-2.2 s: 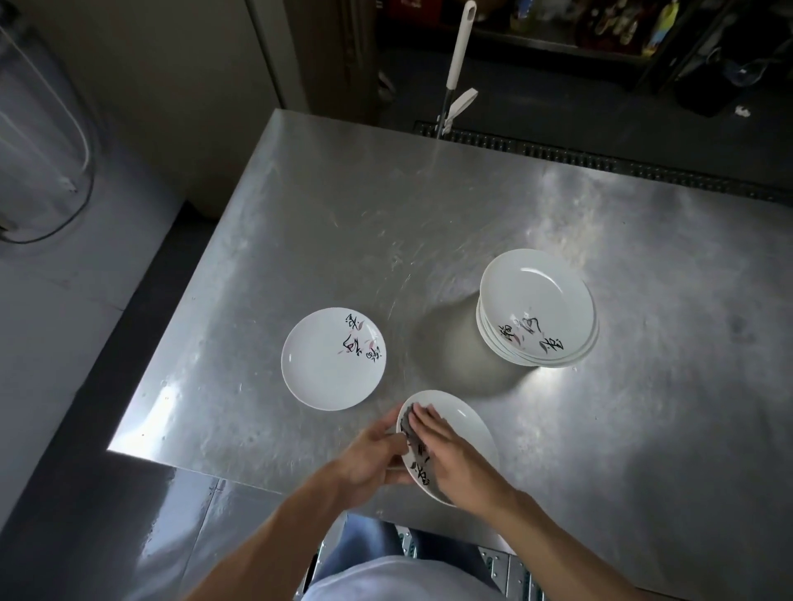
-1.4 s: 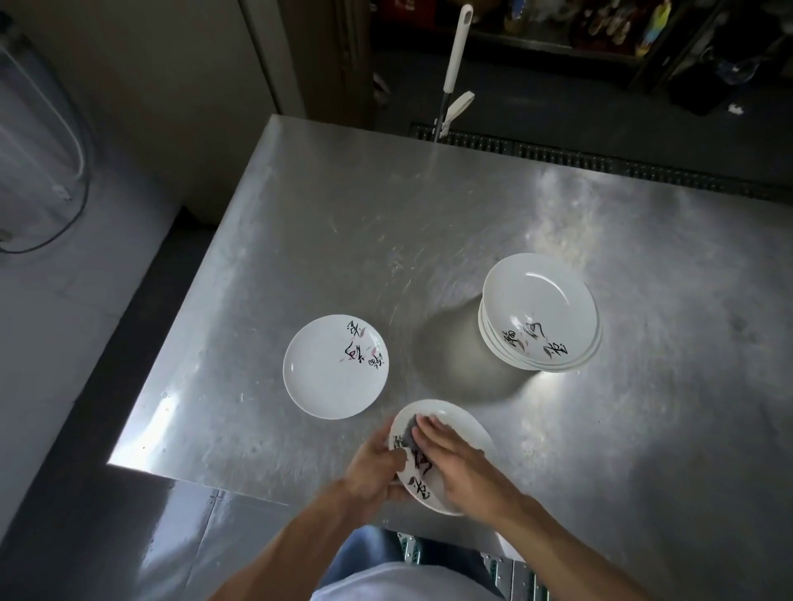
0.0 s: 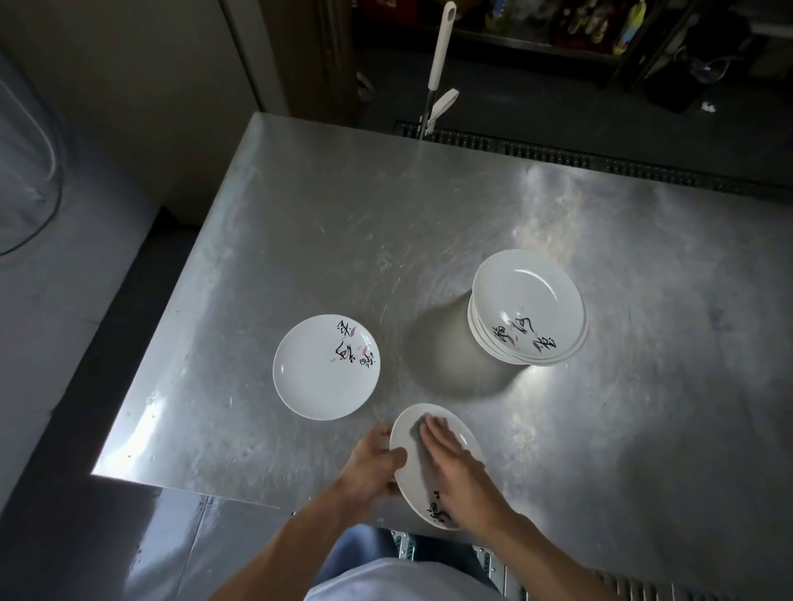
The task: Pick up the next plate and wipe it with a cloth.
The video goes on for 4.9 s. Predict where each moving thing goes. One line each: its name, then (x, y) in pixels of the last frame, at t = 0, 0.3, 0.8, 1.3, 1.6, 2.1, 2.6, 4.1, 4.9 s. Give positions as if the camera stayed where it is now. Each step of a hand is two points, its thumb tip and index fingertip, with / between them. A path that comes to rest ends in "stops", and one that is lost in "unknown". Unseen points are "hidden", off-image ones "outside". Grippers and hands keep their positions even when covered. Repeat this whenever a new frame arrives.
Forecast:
white plate with black calligraphy: (437, 466) (444, 471) (441, 453) (438, 456) (440, 456) (432, 456) (444, 448) (443, 443) (442, 449)
gray cloth: (426, 444) (411, 446) (448, 419) (446, 417) (427, 458) (428, 436) (403, 439) (429, 419) (449, 411)
left hand: (405, 463)/(406, 441) (406, 476)/(421, 436) (412, 463)/(417, 431) (412, 475)/(418, 444) (422, 453)/(411, 442) (408, 472)/(413, 412) (416, 472)/(421, 410) (416, 427)/(417, 431) (419, 436)/(418, 426)
right hand: (445, 466)/(424, 418) (442, 479)/(414, 428) (458, 447)/(444, 403) (455, 445)/(445, 406) (430, 457)/(419, 422) (436, 452)/(427, 415) (416, 456)/(397, 425) (435, 433)/(429, 398) (462, 429)/(452, 395)

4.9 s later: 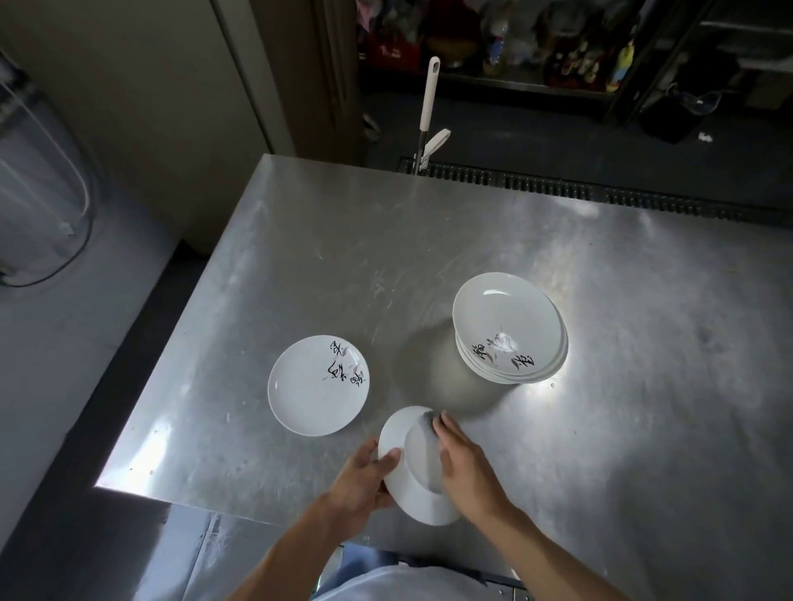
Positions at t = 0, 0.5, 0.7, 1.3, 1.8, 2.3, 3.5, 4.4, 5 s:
gray cloth: (434, 427) (412, 420) (390, 430) (406, 407) (417, 404) (404, 400) (379, 427) (420, 405) (402, 422)
left hand: (402, 451)/(403, 441) (408, 449)/(411, 438) (409, 445)/(411, 432) (413, 457)/(411, 446) (421, 464)/(419, 453) (416, 453)/(408, 436) (409, 468)/(411, 448) (415, 480)/(413, 453) (399, 458)/(405, 449)
right hand: (445, 445)/(437, 413) (430, 442)/(409, 408) (418, 452)/(392, 420) (434, 422)/(404, 393) (440, 419)/(413, 390) (429, 418)/(406, 389) (417, 444)/(380, 422) (452, 432)/(416, 394) (429, 439)/(402, 413)

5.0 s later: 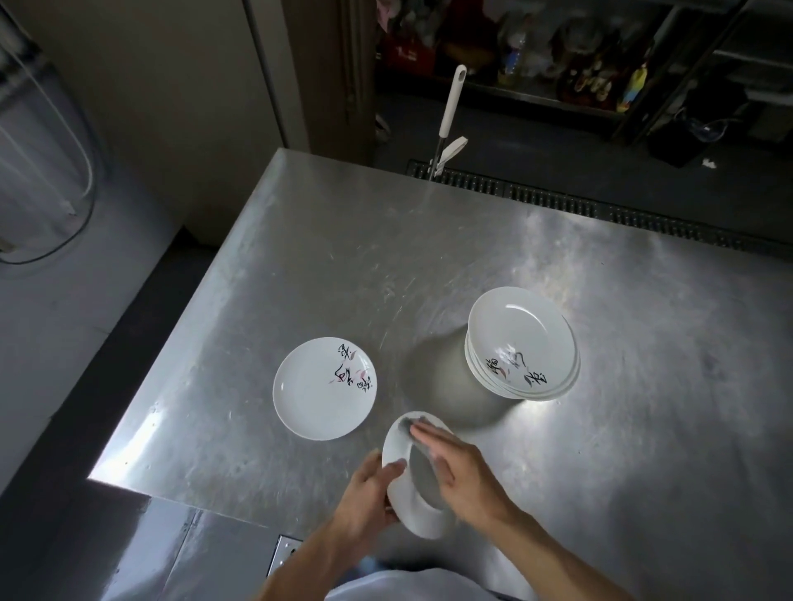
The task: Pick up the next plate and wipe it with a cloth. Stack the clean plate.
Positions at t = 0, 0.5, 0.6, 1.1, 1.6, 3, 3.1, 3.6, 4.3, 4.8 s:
white plate with black calligraphy: (420, 475) (423, 476) (420, 456) (438, 443) (455, 426) (524, 340) stops
gray cloth: (411, 432) (450, 431) (464, 457) (456, 433) (519, 416) (499, 379) (461, 385) (377, 393) (367, 407) (377, 408)
left hand: (406, 469)/(412, 460) (413, 481)/(412, 450) (406, 463)/(402, 435) (427, 438)/(428, 425) (417, 396)/(411, 396) (471, 344)/(465, 339) (420, 358)/(417, 352) (258, 435)/(260, 411) (295, 417)/(290, 406) (293, 415)/(285, 402)
right hand: (437, 451)/(412, 424) (464, 450)/(447, 417) (468, 453)/(453, 425) (460, 454)/(453, 415) (498, 413)/(496, 415) (508, 368)/(510, 346) (463, 376)/(462, 351) (378, 390)/(372, 363) (376, 399)/(364, 384) (379, 399)/(373, 383)

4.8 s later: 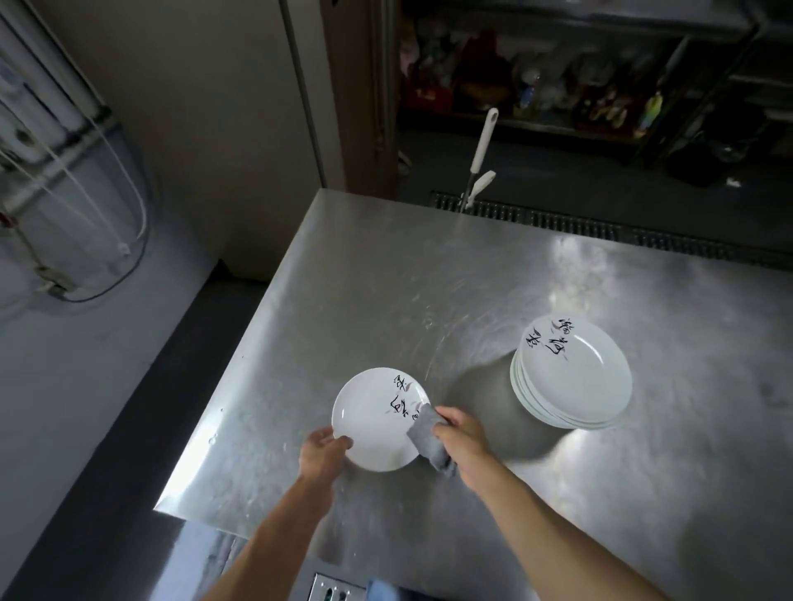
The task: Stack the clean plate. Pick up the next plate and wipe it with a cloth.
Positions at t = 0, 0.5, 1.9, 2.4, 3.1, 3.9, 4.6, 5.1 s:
white plate with black calligraphy: (382, 419) (386, 421) (522, 481) (513, 498) (499, 486) (505, 504) (505, 498) (494, 488)
gray cloth: (431, 439) (438, 443) (500, 485) (484, 471) (518, 451) (488, 459) (496, 462) (495, 467)
left hand: (347, 447)/(338, 433) (345, 448)/(342, 428) (492, 476)/(507, 458) (481, 476)/(474, 471) (466, 499)/(459, 486) (489, 519)/(494, 482) (483, 519)/(491, 502) (480, 511)/(478, 498)
right hand: (433, 429)/(426, 413) (444, 437)/(432, 421) (499, 496)/(486, 461) (491, 496)/(480, 451) (527, 485)/(521, 432) (495, 496)/(487, 449) (512, 491)/(498, 446) (513, 503)/(497, 448)

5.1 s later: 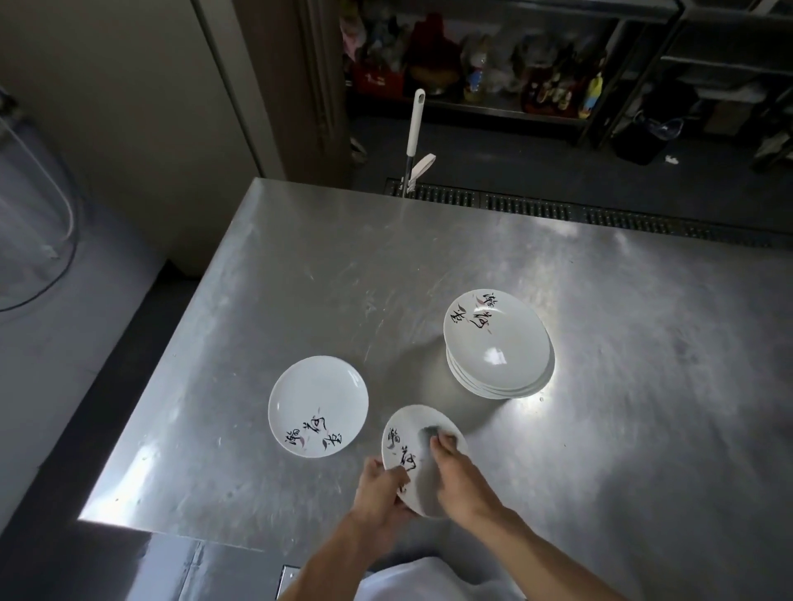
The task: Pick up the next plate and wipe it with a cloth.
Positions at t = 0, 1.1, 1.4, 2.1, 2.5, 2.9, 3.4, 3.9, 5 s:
white plate with black calligraphy: (425, 461) (424, 473) (433, 476) (422, 477) (425, 463) (427, 444) (426, 472) (421, 479) (428, 500)
gray cloth: (429, 441) (413, 459) (411, 454) (435, 459) (408, 473) (439, 440) (472, 407) (431, 453) (416, 436)
left hand: (408, 484)/(409, 472) (405, 476)/(416, 481) (408, 500)/(421, 483) (404, 499)/(418, 488) (401, 479)/(387, 428) (422, 450)/(410, 447) (411, 466)/(399, 472) (394, 465)/(398, 463) (405, 484)/(406, 467)
right hand: (445, 474)/(430, 424) (432, 490)/(425, 442) (437, 480)/(419, 436) (455, 487)/(438, 440) (408, 509)/(401, 459) (443, 462)/(440, 444) (470, 421)/(464, 400) (451, 480)/(433, 441) (439, 462)/(410, 426)

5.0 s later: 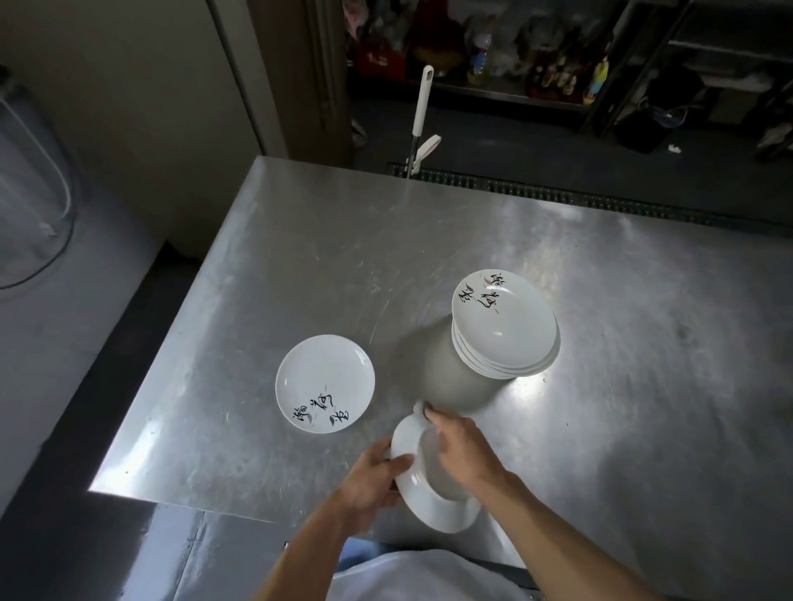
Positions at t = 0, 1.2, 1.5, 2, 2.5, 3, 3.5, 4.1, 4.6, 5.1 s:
white plate with black calligraphy: (435, 472) (436, 472) (421, 453) (434, 477) (409, 448) (428, 466) (408, 447) (437, 456) (432, 476) (423, 456)
gray cloth: (423, 411) (403, 413) (404, 418) (415, 411) (413, 415) (396, 426) (420, 432) (418, 405) (411, 420) (418, 417)
left hand: (412, 457)/(412, 441) (423, 472)/(425, 455) (405, 451)/(412, 439) (421, 479)/(427, 459) (401, 444)/(414, 441) (416, 478)/(420, 456) (403, 450)/(413, 431) (417, 458)/(421, 453) (428, 472)/(424, 452) (421, 459)/(419, 429)
right hand: (445, 436)/(416, 403) (443, 432)/(407, 405) (433, 442)/(403, 414) (448, 434)/(414, 401) (437, 441)/(412, 407) (441, 446)/(403, 415) (435, 436)/(416, 414) (439, 413)/(419, 399) (443, 435)/(411, 413) (432, 431)/(417, 404)

